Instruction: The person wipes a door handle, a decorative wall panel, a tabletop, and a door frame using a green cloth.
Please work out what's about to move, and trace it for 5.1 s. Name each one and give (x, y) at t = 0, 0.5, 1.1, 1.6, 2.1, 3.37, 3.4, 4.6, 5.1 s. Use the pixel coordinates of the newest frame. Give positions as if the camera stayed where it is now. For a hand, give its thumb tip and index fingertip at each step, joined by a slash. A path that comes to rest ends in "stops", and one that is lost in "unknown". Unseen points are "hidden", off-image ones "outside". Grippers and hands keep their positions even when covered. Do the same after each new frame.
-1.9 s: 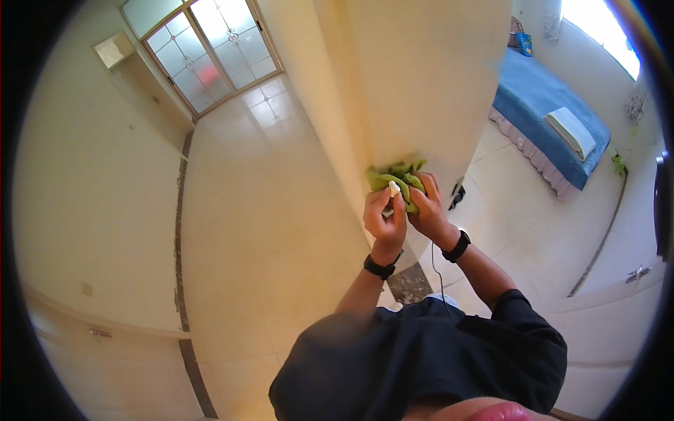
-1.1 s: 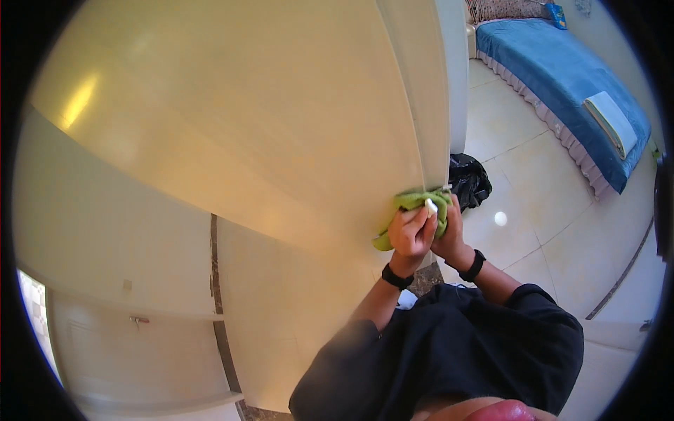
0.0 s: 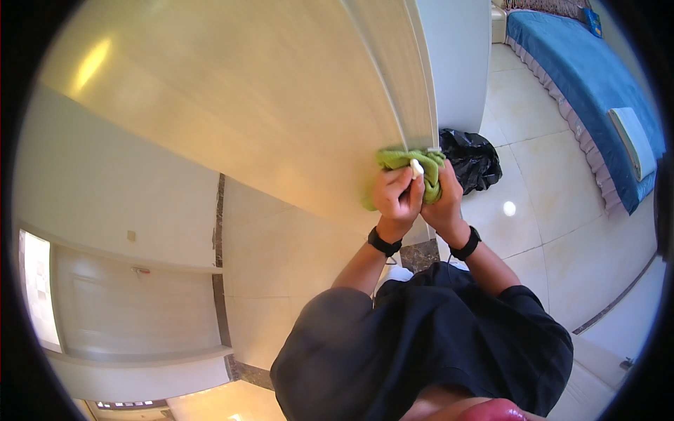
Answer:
green cloth: (415, 166) (405, 132) (357, 196) (348, 190) (465, 166) outside outside outside outside
small white object: (416, 168) (394, 135) (344, 201) (328, 202) (462, 168) outside outside outside outside
left hand: (421, 174)/(411, 166) (405, 146)/(386, 138) (347, 203)/(338, 203) (331, 200)/(327, 204) (464, 175)/(457, 170) outside outside outside outside
right hand: (419, 175)/(426, 159) (408, 150)/(418, 130) (368, 211)/(366, 198) (364, 209)/(357, 192) (471, 185)/(470, 163) outside outside (490, 2)/outside outside

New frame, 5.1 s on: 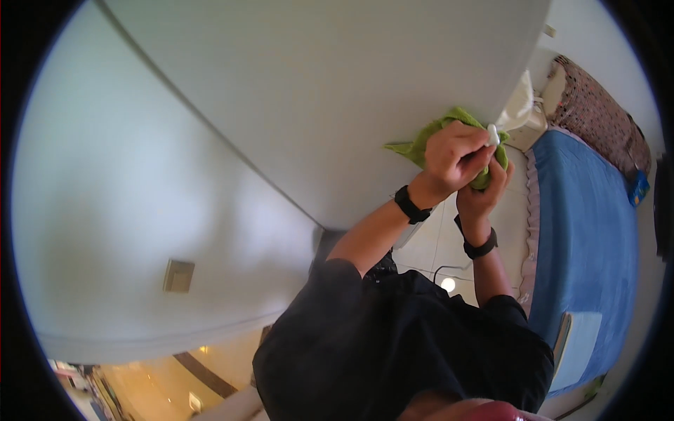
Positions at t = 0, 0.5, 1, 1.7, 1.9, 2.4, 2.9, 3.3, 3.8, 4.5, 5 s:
green cloth: (448, 135) (318, 181) (163, 249) (193, 248) (182, 247) (218, 197) (172, 206) (233, 225) (348, 115) (414, 149) (420, 215)
small white object: (493, 136) (310, 178) (156, 254) (196, 212) (189, 225) (238, 156) (181, 199) (240, 217) (354, 114) (453, 166) (426, 196)
left hand: (494, 144)/(486, 134) (315, 183)/(302, 181) (162, 260)/(155, 267) (199, 218)/(193, 220) (192, 224)/(186, 226) (241, 162)/(233, 159) (188, 201)/(175, 204) (243, 218)/(236, 218) (361, 125)/(345, 117) (449, 179)/(449, 167) (425, 200)/(423, 193)
right hand: (467, 163)/(487, 152) (335, 202)/(325, 181) (187, 262)/(169, 250) (226, 208)/(213, 212) (208, 222)/(201, 221) (233, 177)/(233, 168) (195, 214)/(188, 193) (251, 228)/(246, 215) (362, 136)/(370, 121) (446, 173)/(453, 170) (419, 216)/(431, 213)

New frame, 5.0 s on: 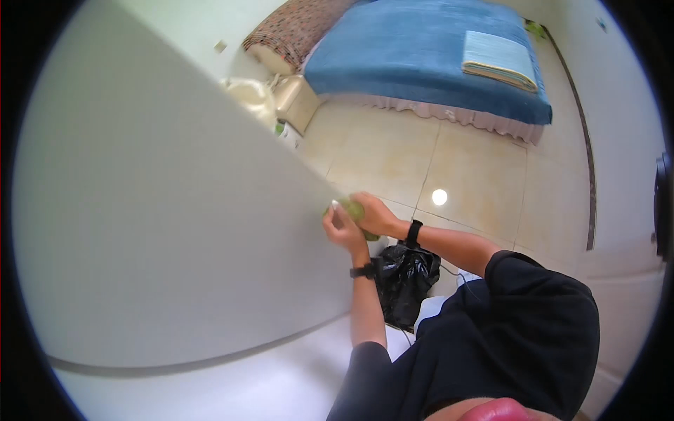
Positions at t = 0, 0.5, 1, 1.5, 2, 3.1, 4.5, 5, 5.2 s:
green cloth: (352, 213) (525, 162) (631, 203) hidden hidden hidden hidden hidden hidden
small white object: (335, 205) (505, 137) (635, 182) hidden hidden hidden hidden hidden hidden
left hand: (338, 206)/(332, 207) (511, 142)/(504, 141) (635, 183)/(634, 179) unknown
right hand: (353, 214)/(352, 202) (532, 170)/(527, 151) (628, 208)/(630, 201) unknown

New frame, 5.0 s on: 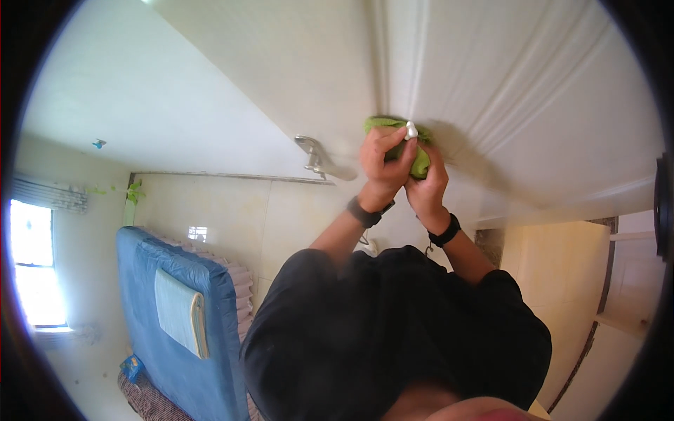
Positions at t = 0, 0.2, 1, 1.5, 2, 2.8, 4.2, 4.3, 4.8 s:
green cloth: (405, 142) (388, 117) (389, 83) (394, 123) (502, 155) (408, 261) outside outside outside
small white object: (411, 131) (381, 91) (387, 53) (377, 100) (520, 142) (386, 258) outside outside outside
left hand: (413, 135)/(403, 128) (388, 106)/(374, 98) (399, 64)/(371, 52) (381, 105)/(366, 100) (514, 149)/(510, 143) (393, 263)/(385, 264) outside outside outside
right hand: (402, 160)/(416, 139) (387, 136)/(400, 108) (398, 101)/(416, 68) (401, 140)/(405, 110) (486, 170)/(510, 147) (406, 268)/(397, 251) outside outside outside

